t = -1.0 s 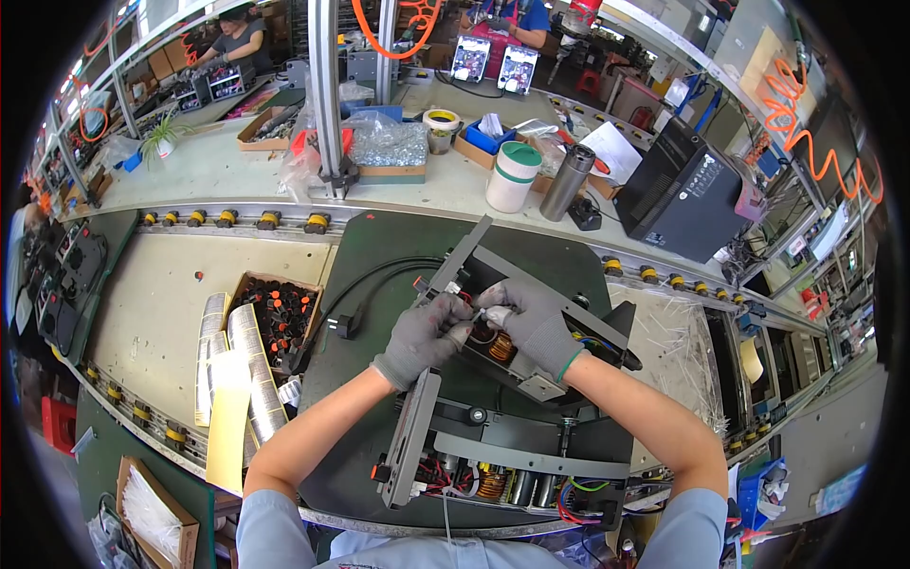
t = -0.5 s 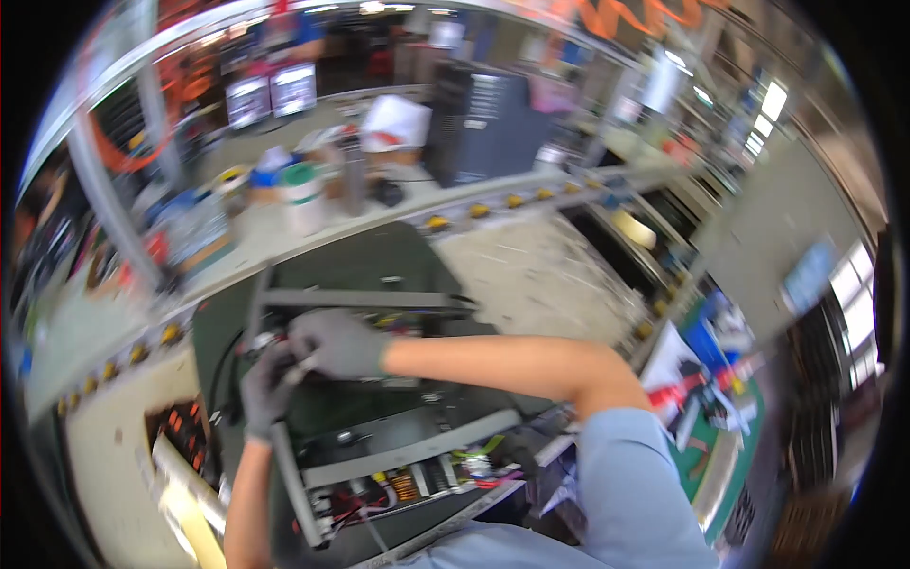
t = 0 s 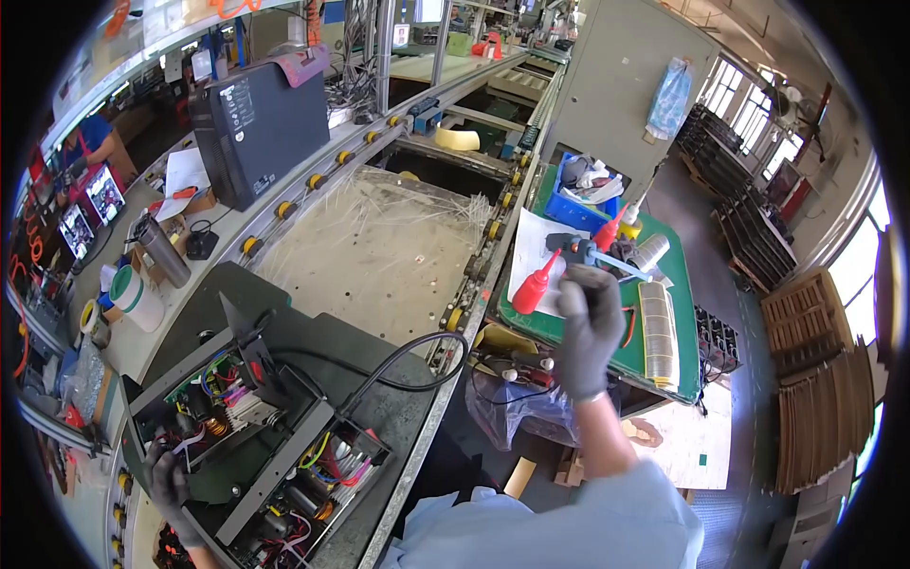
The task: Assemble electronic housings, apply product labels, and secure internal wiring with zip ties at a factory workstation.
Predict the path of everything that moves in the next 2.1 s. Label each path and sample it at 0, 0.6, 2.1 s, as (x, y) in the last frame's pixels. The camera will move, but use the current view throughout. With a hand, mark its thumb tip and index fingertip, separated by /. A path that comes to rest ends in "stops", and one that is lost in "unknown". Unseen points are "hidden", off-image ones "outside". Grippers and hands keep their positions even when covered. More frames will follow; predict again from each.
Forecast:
red-handled wire cutters: (627, 324) (647, 334) (176, 451)
left hand: (175, 464)/(168, 451) (198, 443)/(184, 408) (189, 465)/(184, 454)
right hand: (565, 303)/(568, 291) (656, 351)/(668, 346) (183, 413)/(174, 417)

